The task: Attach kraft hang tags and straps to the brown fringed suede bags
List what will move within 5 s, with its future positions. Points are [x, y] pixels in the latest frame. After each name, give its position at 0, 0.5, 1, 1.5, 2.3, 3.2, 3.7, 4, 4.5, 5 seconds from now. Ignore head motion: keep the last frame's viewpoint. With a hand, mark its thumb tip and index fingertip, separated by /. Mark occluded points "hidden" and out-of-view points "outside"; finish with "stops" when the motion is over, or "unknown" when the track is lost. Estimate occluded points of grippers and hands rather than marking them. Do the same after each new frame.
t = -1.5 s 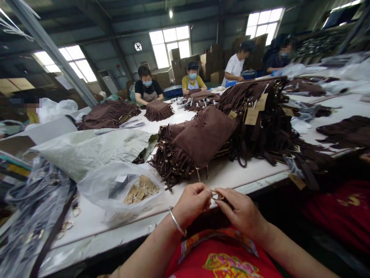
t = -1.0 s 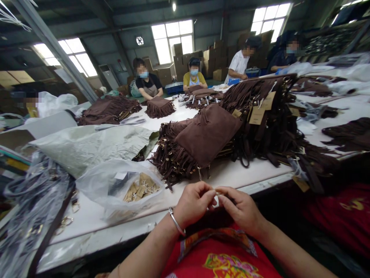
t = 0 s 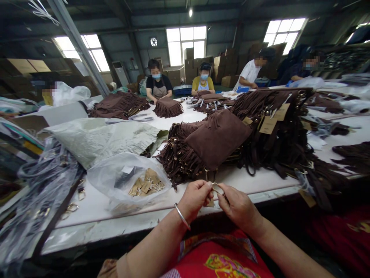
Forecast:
brown fringed suede bag: [217, 138] [217, 138] [217, 138] [216, 140] [226, 152] [225, 153] [226, 155] [225, 154] [225, 156] [233, 156]
brown strap with metal clasp: [220, 192] [224, 185] [215, 177] [210, 171] [217, 182] [214, 190] [219, 190] [221, 189] [225, 189] [237, 190]
kraft hang tag with string: [209, 201] [207, 198] [206, 197] [202, 195] [212, 201] hidden hidden hidden hidden hidden
left hand: [213, 183]/[212, 191] [205, 179]/[207, 177] [206, 167]/[204, 177] [209, 170]/[204, 175] [214, 175]/[208, 178] [214, 178]/[208, 188] [212, 183]/[210, 191] [200, 186]/[206, 183] [205, 184]/[204, 186] [231, 184]/[231, 187]
right hand: [220, 195]/[217, 185] [223, 188]/[221, 180] [216, 180]/[214, 172] [210, 174]/[210, 166] [215, 182]/[215, 183] [218, 192]/[213, 182] [220, 191]/[215, 185] [222, 190]/[218, 183] [225, 190]/[221, 183] [237, 189]/[231, 183]

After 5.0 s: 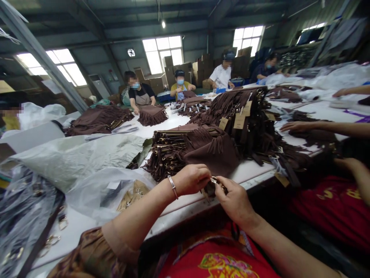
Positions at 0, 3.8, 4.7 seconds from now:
brown fringed suede bag: [212, 154] [228, 92] [228, 92]
brown fringed suede bag: hidden [180, 134] [182, 142]
left hand: [211, 181]/[212, 183] [173, 149]/[174, 144] [164, 164]/[167, 165]
right hand: [218, 184]/[213, 180] [221, 182]/[220, 179] [188, 171]/[189, 178]

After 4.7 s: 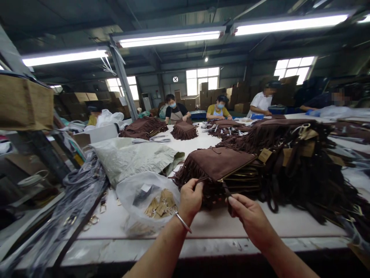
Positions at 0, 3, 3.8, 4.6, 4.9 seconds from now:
brown strap with metal clasp: [228, 201] [172, 180] [227, 229] [228, 206] [222, 195]
left hand: [201, 181]/[203, 183] [169, 191]/[169, 196] [214, 210]/[212, 217] [211, 185]/[211, 193] [210, 173]/[206, 183]
right hand: [229, 197]/[227, 205] [226, 221]/[216, 223] [224, 232]/[219, 224] [225, 207]/[222, 198] [219, 197]/[218, 188]

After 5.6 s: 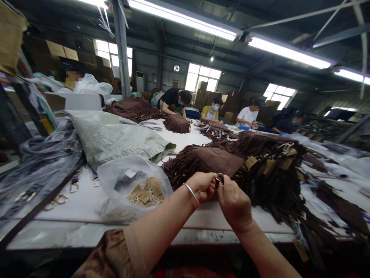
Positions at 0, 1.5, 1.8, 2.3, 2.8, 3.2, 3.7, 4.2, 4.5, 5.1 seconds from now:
brown strap with metal clasp: [220, 181] [243, 195] [243, 192] [242, 193] [241, 191] [242, 201] [223, 227] [229, 221] [219, 223] [223, 225]
right hand: [220, 184]/[224, 176] [239, 193]/[239, 184] [240, 190]/[240, 182] [240, 190]/[239, 185] [239, 191]/[240, 186] [238, 197]/[238, 190] [222, 221]/[217, 221] [231, 228]/[227, 221] [227, 224]/[223, 217] [224, 225]/[222, 219]

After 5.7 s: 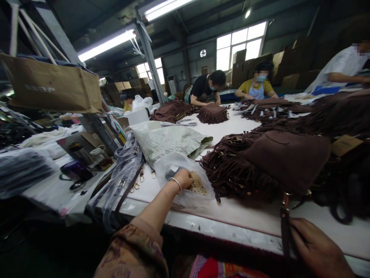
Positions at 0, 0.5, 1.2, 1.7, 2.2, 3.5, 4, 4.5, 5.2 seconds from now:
brown strap with metal clasp: [286, 232] [283, 228] [327, 227] stops
kraft hang tag with string: hidden [180, 161] [282, 206] [298, 229] [312, 249] outside outside [340, 253] [323, 225]
left hand: [193, 181]/[191, 183] [183, 159]/[181, 163] [292, 192]/[269, 195] unknown
right hand: [290, 230]/[284, 222] [288, 229]/[282, 221] [346, 228]/[317, 205] [323, 256]/[297, 246] [333, 245]/[319, 247] [333, 237]/[313, 227] [329, 240]/[307, 219] [330, 250]/[309, 221] [320, 213]/[308, 211]

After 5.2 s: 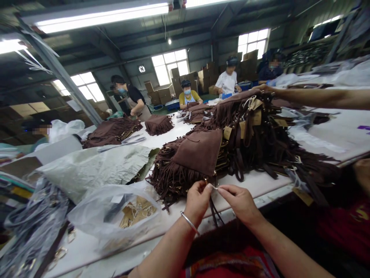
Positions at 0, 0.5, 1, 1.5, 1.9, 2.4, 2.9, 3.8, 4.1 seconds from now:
brown strap with metal clasp: [214, 211] [202, 188] [203, 191] [212, 209] [214, 209] [216, 221] stops
kraft hang tag with string: [223, 197] [218, 205] [214, 215] [212, 209] [215, 197] [215, 202] [211, 198] [210, 193] [207, 191]
left hand: [211, 185]/[209, 185] [203, 186]/[203, 185] [205, 189]/[206, 190] [203, 180]/[202, 184] [204, 178]/[205, 180] [211, 197]/[206, 200] [210, 196]/[207, 204] [217, 212]/[221, 209] [218, 211]/[220, 199]

